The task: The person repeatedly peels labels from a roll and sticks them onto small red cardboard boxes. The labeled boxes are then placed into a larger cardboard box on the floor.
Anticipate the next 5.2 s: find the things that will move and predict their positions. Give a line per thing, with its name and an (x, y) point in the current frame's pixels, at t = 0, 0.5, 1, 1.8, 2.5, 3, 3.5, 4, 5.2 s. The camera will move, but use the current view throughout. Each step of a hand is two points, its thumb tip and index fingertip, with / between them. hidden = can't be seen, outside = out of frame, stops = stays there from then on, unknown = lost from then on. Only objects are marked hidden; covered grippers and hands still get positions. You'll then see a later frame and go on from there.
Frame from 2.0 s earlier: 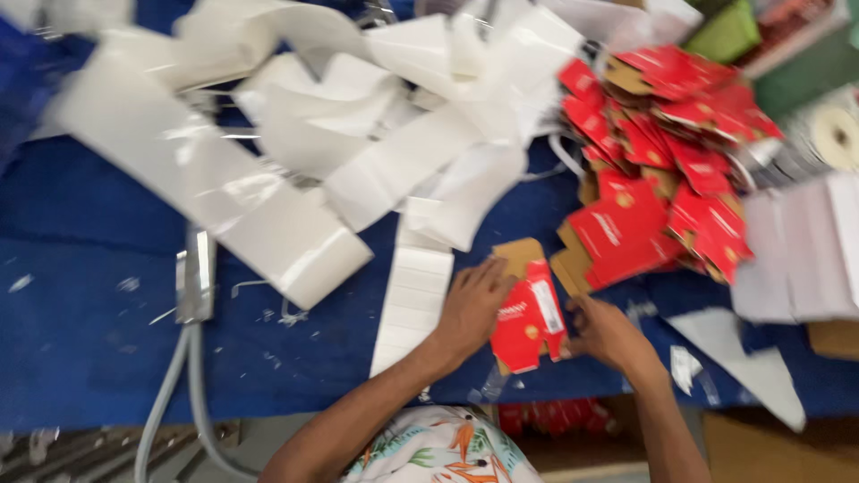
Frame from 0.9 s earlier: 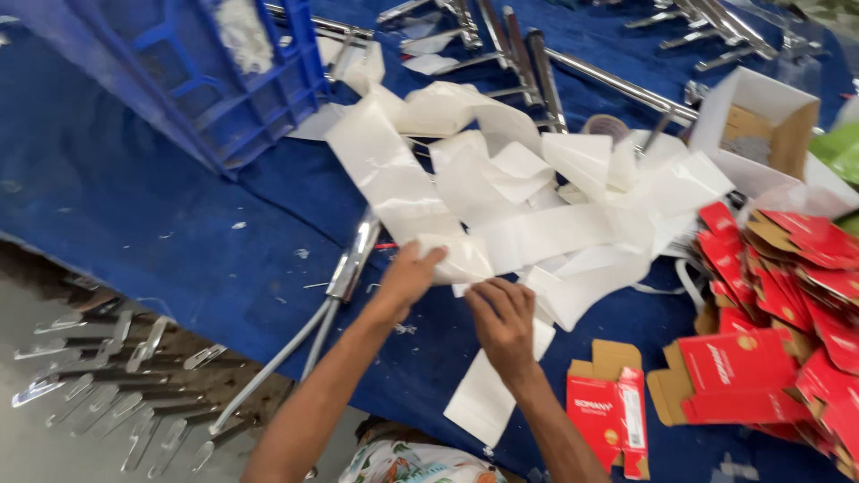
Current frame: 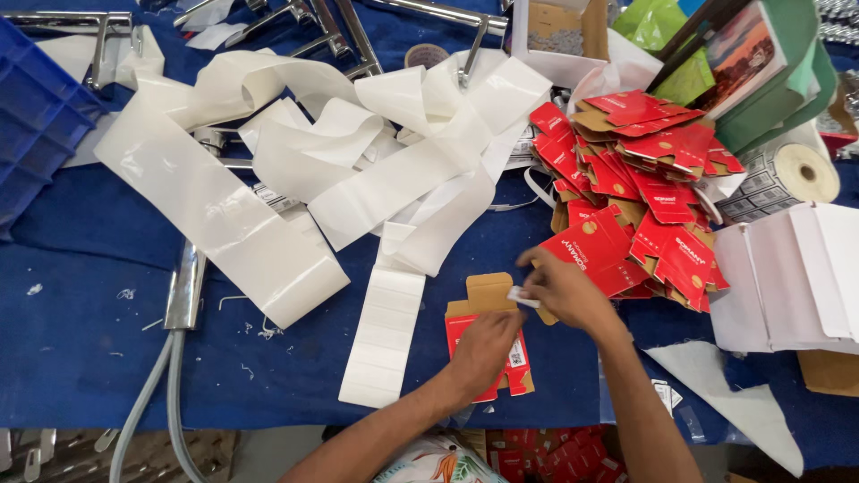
flat red cardboard box: (489, 338) (486, 343) (544, 370) hidden hidden hidden hidden hidden hidden
flat red cardboard box: (591, 262) (591, 262) (591, 262) (591, 296) (488, 319) (504, 327) stops
narrow white label strip: (387, 319) (387, 319) (387, 319) (387, 319) (387, 319) (409, 293) (394, 304) (396, 293) (386, 303)
small white barcode label: (523, 297) (496, 301) (566, 324) hidden hidden hidden hidden hidden hidden
left hand: (513, 339)/(523, 313) (503, 348)/(517, 321) (561, 358)/(574, 342) (551, 284)/(551, 269) (476, 249)/(488, 221) (416, 208)/(409, 207) (413, 180)/(415, 191) (398, 150)/(371, 129) (316, 316)/(272, 312)
right hand: (520, 290)/(526, 265) (491, 286)/(496, 256) (564, 386)/(562, 366) (656, 358)/(668, 349) (474, 315)/(482, 302) (452, 218)/(477, 206) (403, 226)/(406, 208) (521, 249)/(532, 239) (453, 337)/(471, 306)

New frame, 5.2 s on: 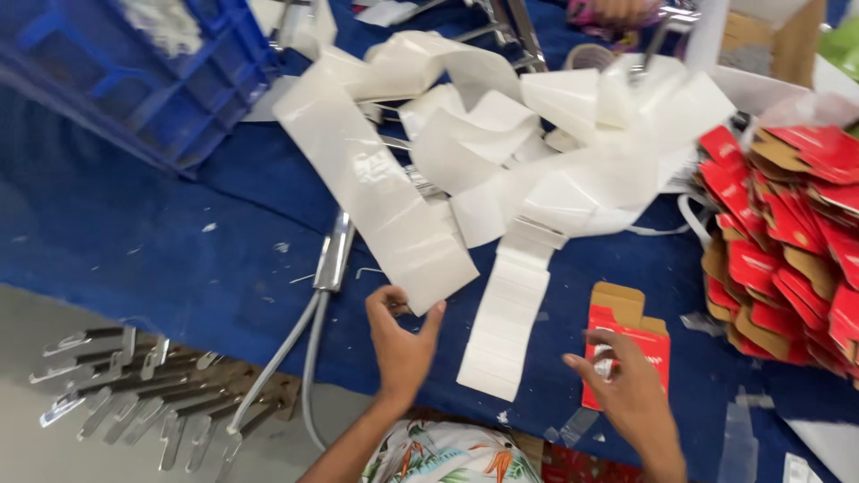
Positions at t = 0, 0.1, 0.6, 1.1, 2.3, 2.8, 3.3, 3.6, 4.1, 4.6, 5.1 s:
flat red cardboard box: (628, 349) (628, 349) (628, 349) (628, 349) (628, 349) (628, 349) (622, 370) (611, 375) (604, 373) (628, 385) outside
wide white label strip: (378, 190) (378, 190) (365, 190) (384, 189) (372, 183) (380, 179) (366, 203) stops
long white barcode label: hidden hidden (596, 365) (596, 365) (596, 365) (596, 365) (596, 365) (596, 367) (597, 372) (598, 376) outside
small white barcode label: hidden hidden hidden hidden hidden hidden (644, 401) (675, 392) (587, 322) (631, 333) outside
left hand: (440, 307)/(401, 293) (430, 305)/(384, 284) (402, 244)/(408, 255) (408, 250)/(407, 251) (403, 253)/(405, 272) (409, 250)/(408, 266) (587, 346)/(590, 305) (598, 369)/(607, 324) (582, 366)/(588, 340) (612, 347)/(620, 338) (646, 427)/(647, 415)
right hand: (568, 363)/(590, 337) (538, 347)/(559, 317) (454, 278)/(477, 248) (434, 300)/(434, 280) (430, 306)/(428, 285) (431, 307)/(431, 295) (643, 395)/(672, 373) (676, 389)/(700, 365) (579, 322)/(611, 292) (655, 388)/(678, 365) outside

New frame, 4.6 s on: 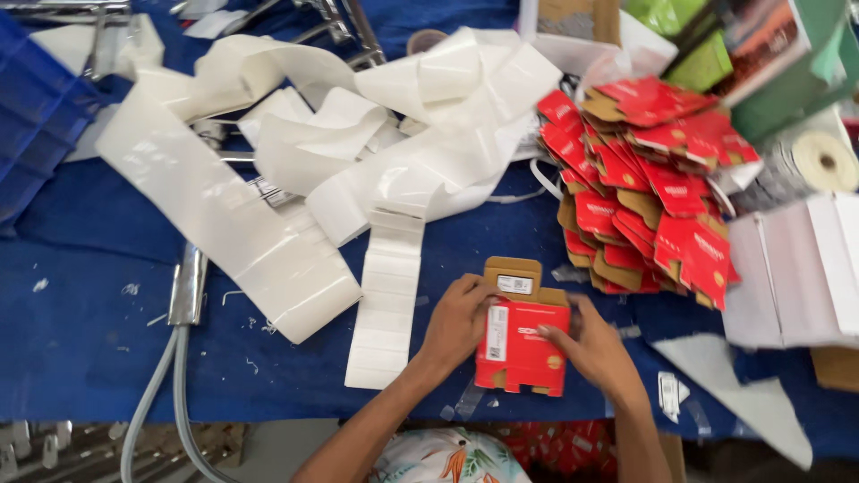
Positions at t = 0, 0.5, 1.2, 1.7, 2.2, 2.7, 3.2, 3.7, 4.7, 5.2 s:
flat red cardboard box: (523, 333) (630, 472) hidden hidden hidden hidden hidden hidden hidden hidden
flat red cardboard box: hidden hidden (573, 319) (508, 310) (508, 310) (508, 310) (508, 310) (508, 310) (510, 295) (494, 317)
narrow white label strip: (388, 295) (388, 295) (388, 295) (378, 291) (404, 196) (420, 271) (408, 284) (404, 280) (399, 285) (399, 285)
long white barcode label: (497, 333) (618, 461) hidden hidden hidden hidden hidden hidden hidden hidden
small white barcode label: (514, 284) (663, 458) hidden hidden hidden hidden hidden hidden hidden hidden
long white barcode label: hidden hidden hidden hidden hidden hidden hidden (412, 247) (490, 296) (472, 312)
left hand: (495, 302)/(500, 292) (536, 367)/(538, 356) (474, 342)/(470, 329) (360, 224)/(347, 204) (391, 232)/(370, 194) (364, 263)/(374, 240) (405, 212)/(412, 240) (385, 192)/(394, 216) (478, 375)/(485, 358) (289, 334)/(262, 325)
right hand: (547, 329)/(565, 302) outside (585, 377)/(587, 337) (457, 284)/(467, 262) (427, 153)/(426, 154) (448, 223)/(444, 228) (408, 249)/(412, 225) (417, 264)/(421, 253) (482, 321)/(520, 272) (380, 305)/(396, 266)

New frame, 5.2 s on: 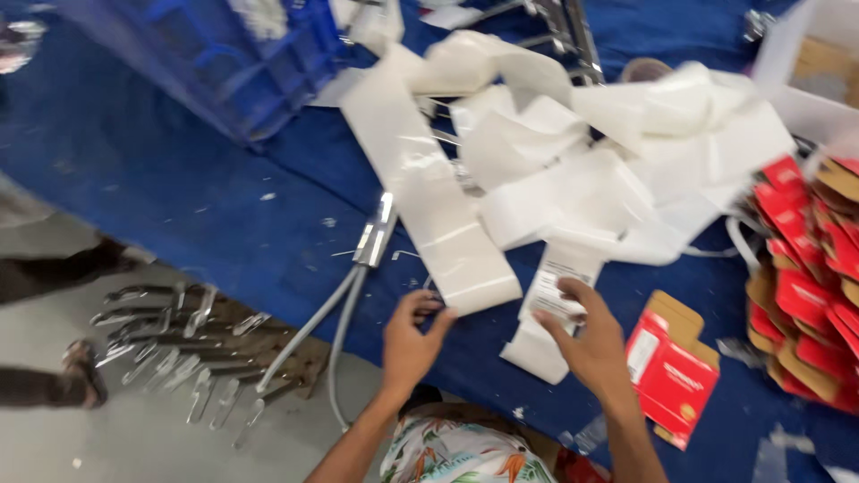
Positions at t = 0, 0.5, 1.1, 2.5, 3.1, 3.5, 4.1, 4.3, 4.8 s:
flat red cardboard box: (668, 370) (668, 370) (668, 370) (659, 375) outside outside hidden hidden hidden
wide white label strip: (429, 193) (415, 177) (404, 186) stops
narrow white label strip: (553, 303) (553, 303) (553, 303) (553, 303) (553, 303) (553, 303) (537, 293) (534, 297) (528, 293)
long white barcode label: (640, 356) (640, 356) (640, 356) hidden outside outside hidden hidden hidden
small white barcode label: hidden hidden (510, 316) (672, 326) outside hidden hidden hidden hidden
left hand: (454, 307)/(431, 290) (456, 241)/(452, 237) (441, 235)/(401, 217) (646, 348)/(659, 336) (742, 452)/(751, 432) (566, 298)/(564, 279) (556, 239)/(546, 247) (561, 240)/(553, 256) (563, 235)/(551, 246)
right hand: (541, 313)/(565, 282) (479, 283)/(483, 261) (526, 322)/(527, 312) (707, 333)/(704, 323) outside outside (560, 278)/(569, 257) (557, 275)/(565, 256) (568, 289)/(570, 278)

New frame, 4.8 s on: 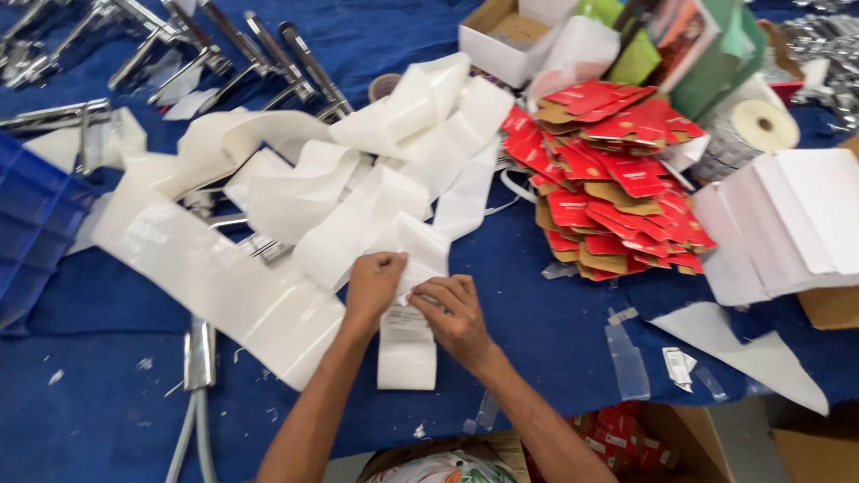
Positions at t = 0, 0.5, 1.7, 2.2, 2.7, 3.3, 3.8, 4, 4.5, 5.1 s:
flat red cardboard box: hidden hidden (509, 337) (527, 338) (530, 313) (528, 314) (514, 311) (524, 311) stops
flat red cardboard box: hidden hidden (607, 324) (484, 320) stops
long white barcode label: hidden (589, 382) (609, 393) (578, 379) (572, 364) (510, 320) (503, 318) stops
left hand: (404, 255)/(403, 268) (547, 265)/(547, 242) (494, 268)/(482, 251) (507, 333)/(477, 299) (492, 320)/(481, 303) (481, 288)/(476, 268) (464, 302)/(457, 282) (383, 318)/(370, 300) (314, 333)/(268, 323) (263, 332)/(273, 331)
right hand: (417, 305)/(411, 297) (599, 384)/(629, 359) (618, 383)/(625, 372) (587, 367)/(591, 359) (577, 351)/(582, 342) (495, 302)/(523, 285) (515, 355)/(519, 286) (470, 331)/(484, 292) (410, 284)/(422, 277) (317, 349)/(311, 326)

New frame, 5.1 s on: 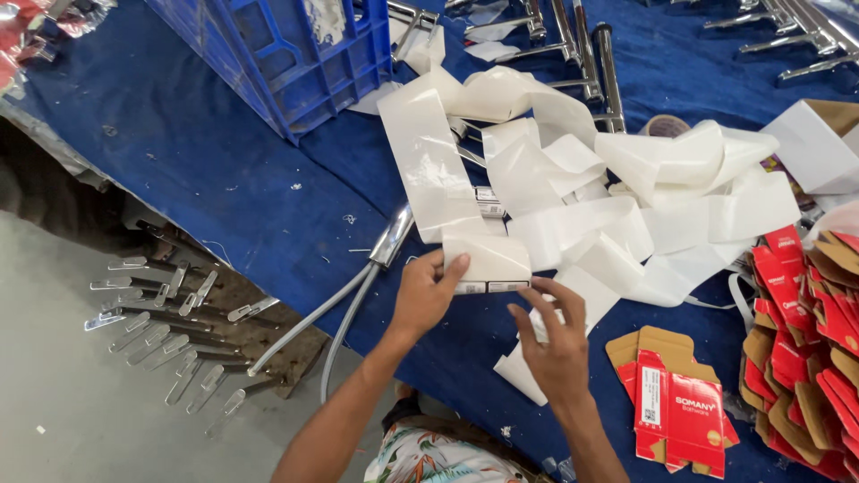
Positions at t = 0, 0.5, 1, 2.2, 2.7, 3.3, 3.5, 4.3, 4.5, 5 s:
flat red cardboard box: (678, 405) (678, 405) (679, 404) (674, 424) outside hidden hidden hidden hidden hidden
flat red cardboard box: (628, 365) (628, 365) (628, 365) (628, 365) (628, 365) (677, 396) (667, 400) (644, 414) stops
wide white label strip: (440, 190) (439, 181) (435, 216) (435, 216) (435, 216) (435, 216) (435, 216) (448, 211) stops
narrow white label strip: (564, 319) (564, 319) (564, 319) (564, 319) (564, 319) (564, 319) (564, 319) (564, 319) (564, 319) (558, 337)
long white barcode label: (651, 397) (651, 397) (651, 397) (660, 407) outside hidden hidden hidden hidden hidden
small white barcode label: hidden hidden (695, 380) (676, 369) outside hidden hidden hidden hidden hidden
left hand: (465, 263)/(466, 268) (464, 252)/(469, 268) (628, 381)/(630, 339) (658, 380)/(671, 371) (694, 446)/(700, 438) (528, 338)/(525, 326) (465, 319)/(439, 307) (475, 302)/(456, 258) (515, 301)/(522, 277) (569, 285)/(561, 301)
right hand: (509, 307)/(519, 286) (480, 294)/(480, 274) (697, 378)/(698, 373) (735, 389)/(749, 371) outside (668, 402)/(724, 388) (654, 407)/(709, 417) (554, 328)/(560, 311) (577, 315)/(585, 301) (568, 318)/(575, 301)

